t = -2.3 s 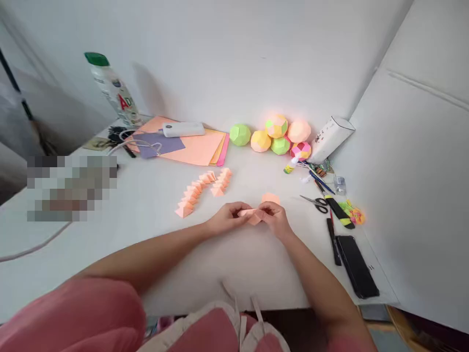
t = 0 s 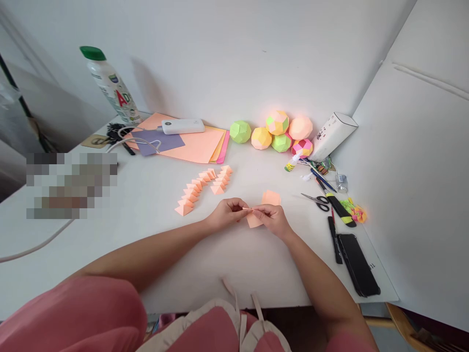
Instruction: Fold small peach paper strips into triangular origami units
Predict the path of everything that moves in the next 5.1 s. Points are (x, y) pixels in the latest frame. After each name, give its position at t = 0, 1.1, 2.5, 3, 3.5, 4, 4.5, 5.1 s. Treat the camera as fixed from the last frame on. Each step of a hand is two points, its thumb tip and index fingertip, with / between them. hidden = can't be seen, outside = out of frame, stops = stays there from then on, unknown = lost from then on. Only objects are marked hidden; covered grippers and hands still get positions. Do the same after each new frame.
right hand: (270, 209)/(264, 210) (270, 208)/(265, 211) (270, 208)/(265, 210) (267, 211)/(264, 213) (267, 213)/(266, 215) (270, 214)/(271, 217) (276, 205)/(278, 209) (269, 209)/(268, 212)

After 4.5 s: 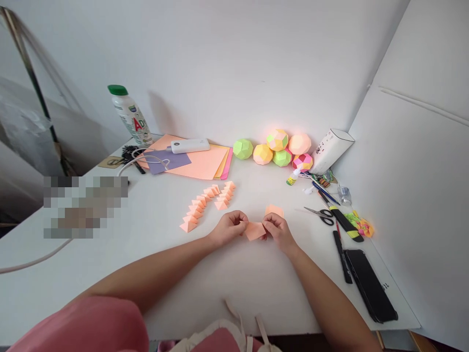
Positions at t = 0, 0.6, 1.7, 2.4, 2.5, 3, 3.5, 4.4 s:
left hand: (263, 223)/(260, 224) (265, 225)/(261, 226) (265, 217)/(263, 215) (265, 217)/(265, 215) (265, 216)/(266, 214) (264, 216)/(260, 216) (264, 226)/(270, 215) (266, 222)/(269, 212)
right hand: (278, 220)/(281, 224) (271, 224)/(271, 227) (275, 220)/(273, 223) (276, 219)/(272, 219) (276, 218)/(271, 219) (273, 222)/(271, 220) (273, 222)/(272, 218) (274, 221)/(272, 212)

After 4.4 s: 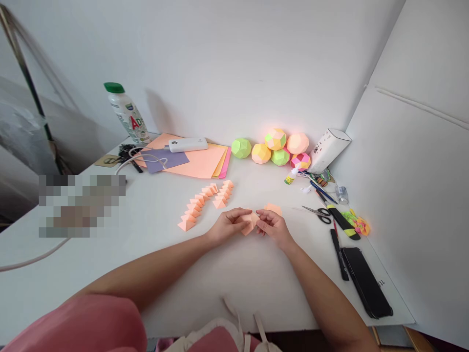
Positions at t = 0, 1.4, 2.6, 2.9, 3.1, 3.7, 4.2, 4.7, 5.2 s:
left hand: (264, 220)/(267, 210) (266, 221)/(269, 224) (267, 221)/(267, 227) (267, 221)/(267, 226) (267, 220)/(267, 226) (267, 221)/(266, 225) (266, 220)/(262, 227) stops
right hand: (272, 220)/(270, 211) (272, 221)/(271, 217) (273, 221)/(274, 223) (275, 219)/(276, 224) (276, 218)/(277, 224) (272, 221)/(269, 221) stops

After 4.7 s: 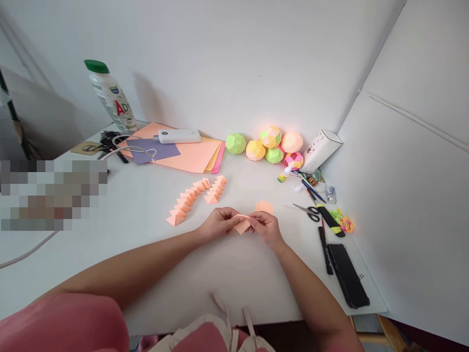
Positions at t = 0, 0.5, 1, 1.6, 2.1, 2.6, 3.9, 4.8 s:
right hand: (264, 217)/(262, 216) (263, 218)/(260, 218) (262, 218)/(259, 220) (261, 220)/(258, 223) (261, 219)/(257, 222) (259, 222)/(256, 224) (261, 223)/(260, 225) (264, 217)/(263, 220)

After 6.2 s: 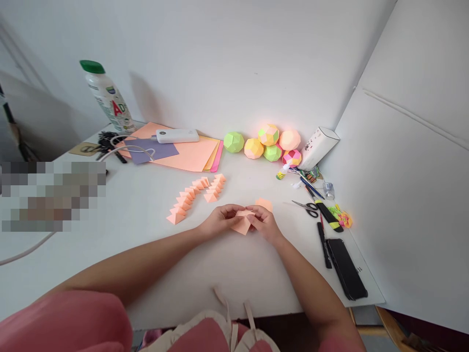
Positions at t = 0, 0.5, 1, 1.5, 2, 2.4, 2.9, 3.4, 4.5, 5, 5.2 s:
small peach origami paper: (243, 221) (241, 216) (245, 214) stops
left hand: (257, 215)/(260, 209) (255, 212)/(257, 203) (259, 216)/(259, 209) (256, 210)/(256, 220) (254, 206)/(250, 217) (257, 210)/(255, 218) (259, 214)/(258, 220) (260, 215)/(257, 222) stops
right hand: (263, 214)/(260, 207) (260, 218)/(258, 211) (268, 208)/(268, 213) (265, 213)/(266, 216) (261, 218)/(257, 218) (259, 218)/(255, 219) (261, 216)/(259, 218) (262, 215)/(261, 219) (262, 213)/(261, 221) (262, 213)/(263, 224) (263, 212)/(263, 224)

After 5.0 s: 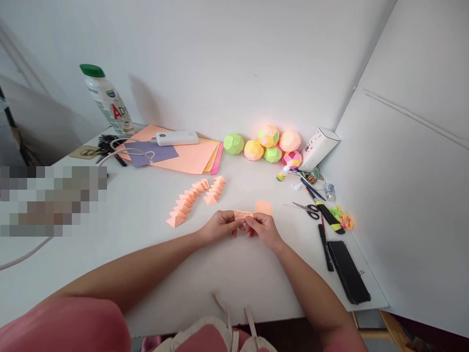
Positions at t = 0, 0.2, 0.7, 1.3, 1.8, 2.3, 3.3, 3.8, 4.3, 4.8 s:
left hand: (260, 218)/(258, 225) (259, 218)/(257, 226) (261, 219)/(261, 227) (260, 219)/(258, 227) (259, 221)/(256, 226) (258, 218)/(250, 225) (255, 212)/(249, 212) (255, 210)/(259, 211) (258, 215)/(260, 221) (259, 217)/(258, 220)
right hand: (263, 215)/(263, 226) (263, 215)/(263, 227) (263, 215)/(263, 222) (262, 215)/(263, 224) (260, 222)/(260, 222) (263, 217)/(262, 216) (268, 218)/(268, 219) (268, 219)/(266, 201) (264, 215)/(263, 218) (260, 218)/(267, 222)

